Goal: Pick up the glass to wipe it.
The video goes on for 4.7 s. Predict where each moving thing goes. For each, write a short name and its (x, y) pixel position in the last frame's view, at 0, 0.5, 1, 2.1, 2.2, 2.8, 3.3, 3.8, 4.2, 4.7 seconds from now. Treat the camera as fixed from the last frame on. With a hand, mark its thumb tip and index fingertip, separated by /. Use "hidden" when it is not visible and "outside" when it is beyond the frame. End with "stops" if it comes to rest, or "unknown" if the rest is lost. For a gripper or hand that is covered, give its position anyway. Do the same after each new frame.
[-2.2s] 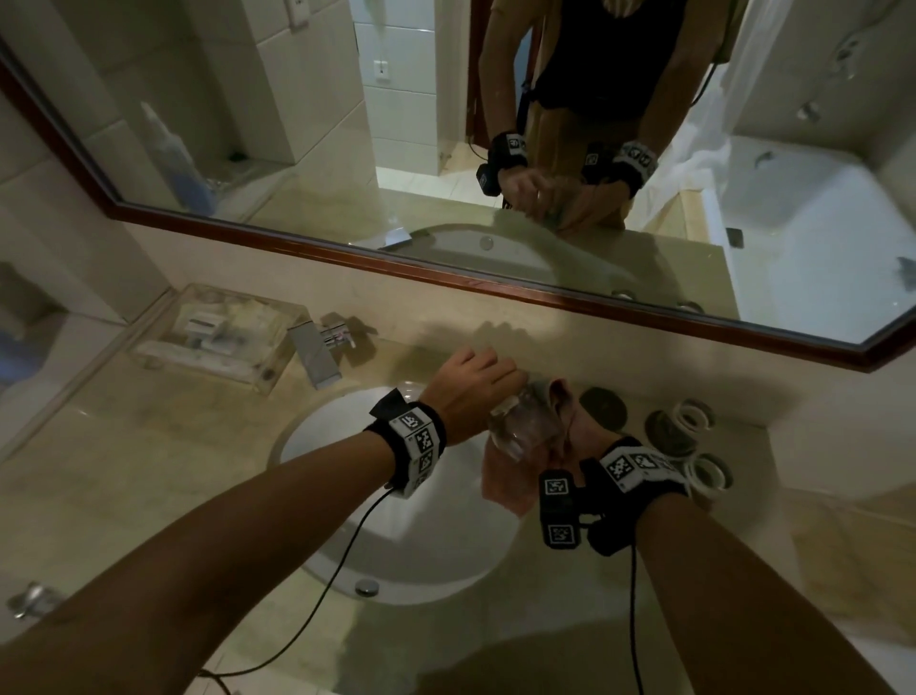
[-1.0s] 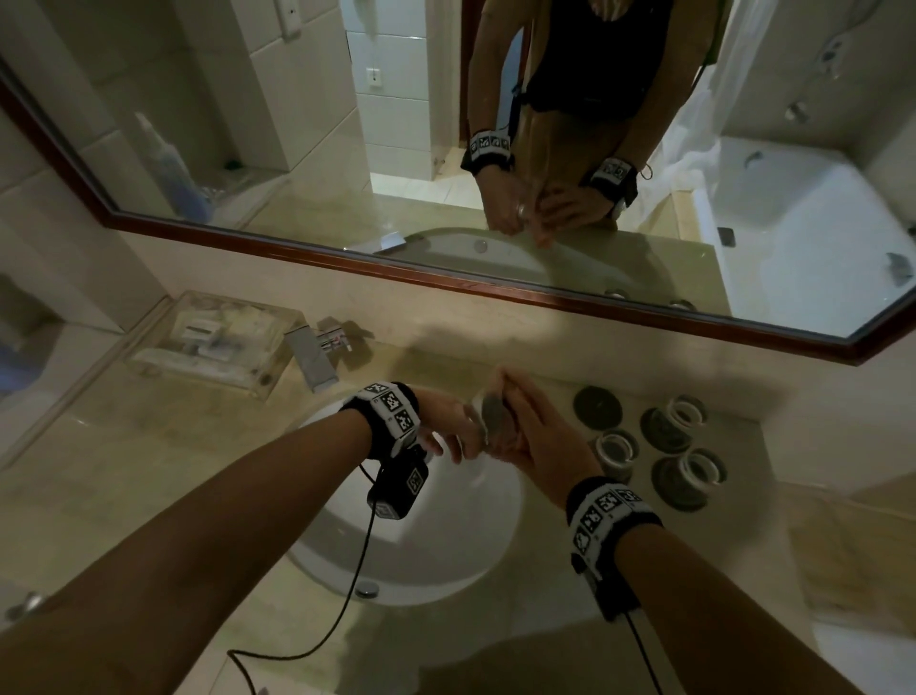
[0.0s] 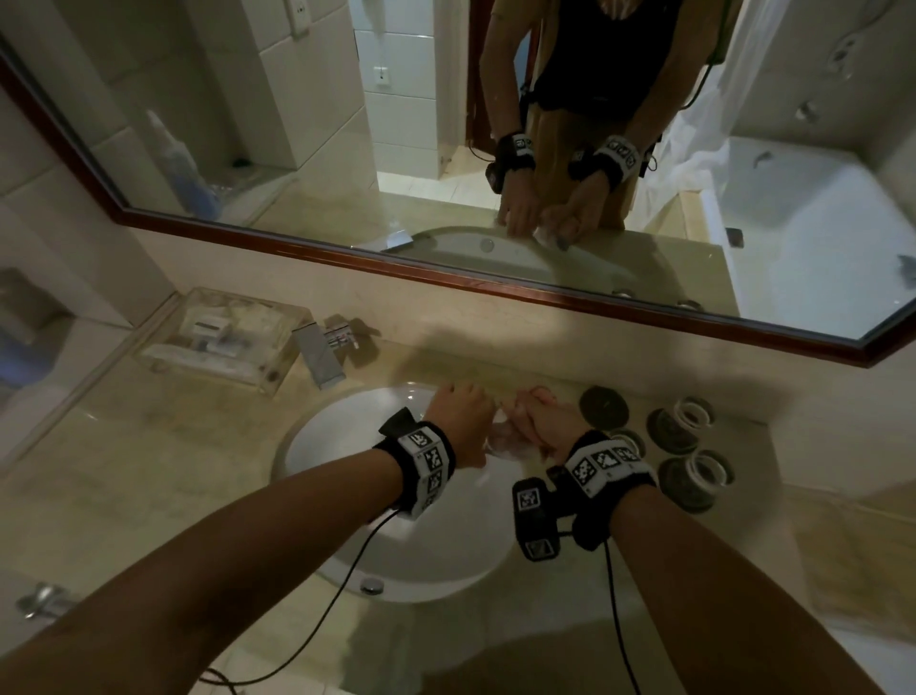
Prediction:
clear drinking glass: (501, 434) (489, 424) (479, 459) (469, 438) (470, 426) (491, 409) (522, 420) (535, 436) (558, 432) (598, 404)
pink towel: (521, 427) (518, 424) (515, 442) (510, 439) (498, 439) (515, 447) (544, 430) (552, 440) (614, 474) (676, 536)
left hand: (484, 453)/(479, 416) (479, 465)/(472, 457) (469, 496)/(466, 445) (468, 427)/(466, 433) (475, 418)/(472, 425) (492, 406)/(492, 416) (521, 417)/(510, 410) (536, 481)/(536, 421) (551, 463)/(542, 415) (597, 440)/(583, 399)
right hand: (522, 389)/(511, 403) (499, 426)/(505, 427) (498, 461)/(503, 450) (500, 428)/(508, 441) (492, 412)/(493, 442) (515, 416)/(513, 426) (535, 417)/(540, 428) (547, 416)/(550, 431) (601, 455)/(611, 454) (657, 500)/(684, 543)

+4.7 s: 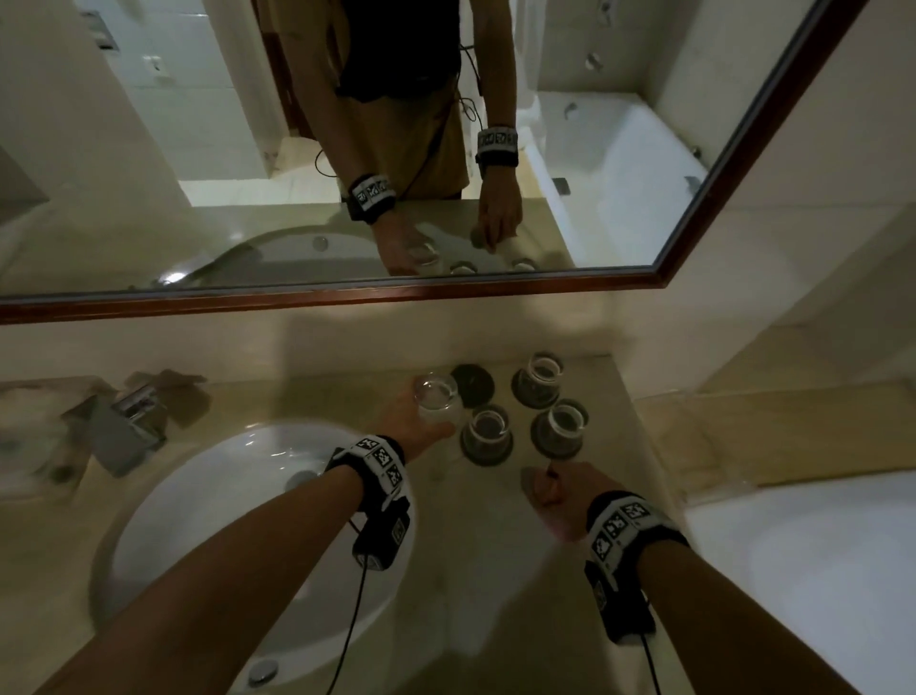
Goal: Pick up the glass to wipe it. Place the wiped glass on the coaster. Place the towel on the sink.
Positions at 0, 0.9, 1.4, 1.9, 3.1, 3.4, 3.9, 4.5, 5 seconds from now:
clear drinking glass: (437, 398) (475, 369) stops
pink towel: (545, 499) (540, 468) (538, 460) (549, 463) (524, 445) (522, 437) (543, 464) (549, 436) (566, 442)
left hand: (458, 428)/(437, 389) (488, 393)/(468, 357) (491, 391)/(469, 354) (464, 407)/(438, 364) (509, 381)/(523, 394) (517, 399)/(518, 388) (505, 434)/(518, 430) (493, 442)/(521, 433) (512, 437)/(548, 433)
right hand: (521, 471)/(555, 501) (526, 454)/(541, 460) (531, 459)/(542, 454) (540, 444)/(554, 458) (554, 410)/(554, 422) (564, 378)/(542, 397) (558, 419)/(549, 417) (598, 442)/(580, 433) (607, 436)/(592, 432)

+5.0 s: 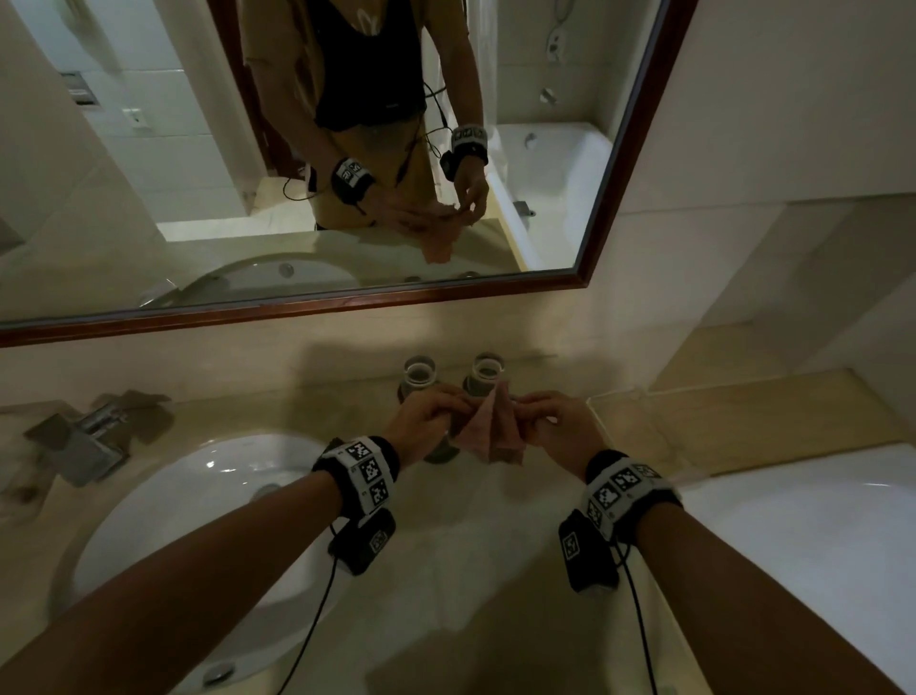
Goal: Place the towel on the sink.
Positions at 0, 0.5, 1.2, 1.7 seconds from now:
pink towel: (491, 426) (487, 436) (545, 498) (543, 503)
left hand: (441, 424)/(473, 418) (483, 418)/(503, 391) (529, 500)/(521, 467) (525, 519)/(513, 476)
right hand: (529, 419)/(514, 416) (517, 427)/(529, 438) (560, 460)/(572, 468) (569, 485)/(576, 467)

